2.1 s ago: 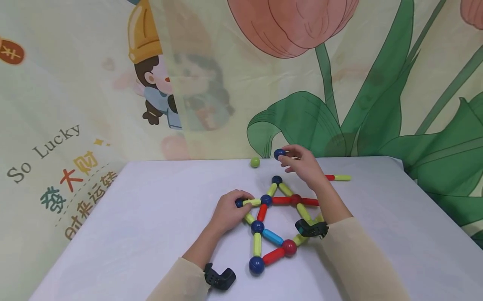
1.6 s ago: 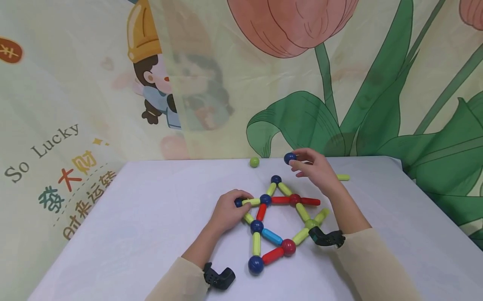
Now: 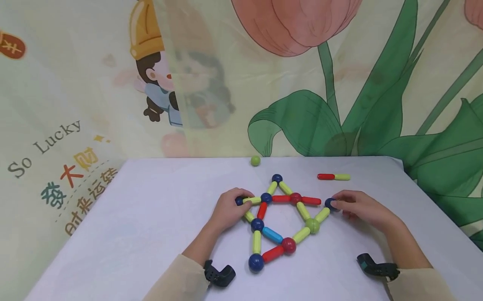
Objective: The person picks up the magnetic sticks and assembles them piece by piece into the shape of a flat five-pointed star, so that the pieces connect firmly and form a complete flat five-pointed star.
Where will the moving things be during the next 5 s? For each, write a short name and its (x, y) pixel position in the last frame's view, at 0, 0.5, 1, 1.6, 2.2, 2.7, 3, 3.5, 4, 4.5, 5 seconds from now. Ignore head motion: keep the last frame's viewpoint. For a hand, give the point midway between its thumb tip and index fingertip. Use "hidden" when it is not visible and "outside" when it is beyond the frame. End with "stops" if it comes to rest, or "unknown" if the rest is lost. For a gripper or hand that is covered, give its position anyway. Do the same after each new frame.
dark blue magnetic ball: (331, 204) (328, 205) (327, 203) (326, 202) (314, 188) (306, 182) (303, 180) (299, 179) (286, 176) (281, 175) (279, 176)
right hand: (329, 203) (328, 205) (327, 202) (325, 201) (317, 202) (313, 204) (313, 206) (309, 204) (307, 202) (308, 201) (333, 183)

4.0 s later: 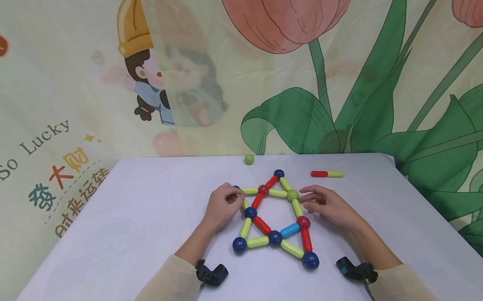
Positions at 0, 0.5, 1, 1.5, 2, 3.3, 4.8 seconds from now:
red magnetic stick: (318, 174) (318, 174) (318, 174) (319, 176) (318, 175) (305, 193) (301, 197)
right hand: (300, 200) (301, 198) (326, 180) (320, 176) (317, 177) (302, 198) (301, 199)

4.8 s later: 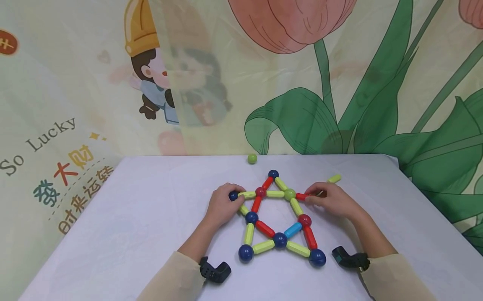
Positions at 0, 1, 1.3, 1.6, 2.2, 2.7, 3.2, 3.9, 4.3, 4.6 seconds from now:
lime green magnetic stick: (334, 179) (334, 179) (333, 180) (331, 184) (327, 185) (327, 180) (325, 179) (319, 190) (317, 201) (318, 206)
right hand: (304, 199) (329, 179) (333, 182) (331, 186) (329, 187) (327, 182) (325, 180) (319, 192) (317, 203) (317, 208)

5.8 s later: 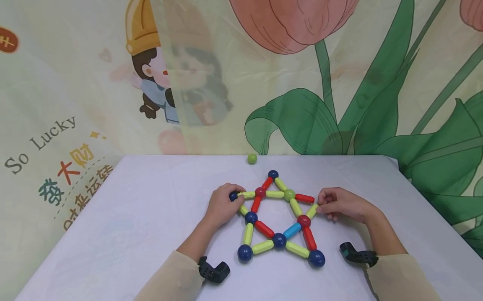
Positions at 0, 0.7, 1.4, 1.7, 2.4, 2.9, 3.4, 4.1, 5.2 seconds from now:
lime green magnetic ball: (252, 159) (252, 159) (252, 159) (252, 159) (252, 159) (252, 159) (252, 159) (253, 159) (265, 152)
right hand: (317, 209) (312, 183) (283, 159) (276, 158) (262, 157) (254, 159) (254, 159) (255, 160) (267, 152)

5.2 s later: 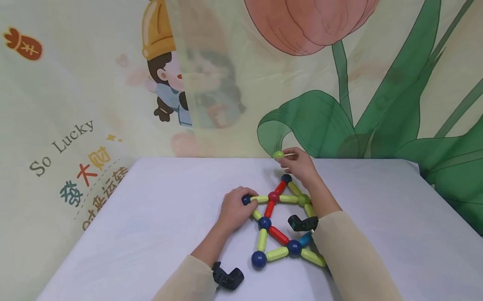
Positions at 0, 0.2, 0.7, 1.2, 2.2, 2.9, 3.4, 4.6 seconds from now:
lime green magnetic ball: (278, 156) (282, 156) (292, 160) (303, 164) (338, 192) (337, 208) (337, 208) (335, 204)
right hand: (280, 155) (284, 156) (293, 160) (305, 163) (338, 192) (337, 208) (335, 207) (335, 204)

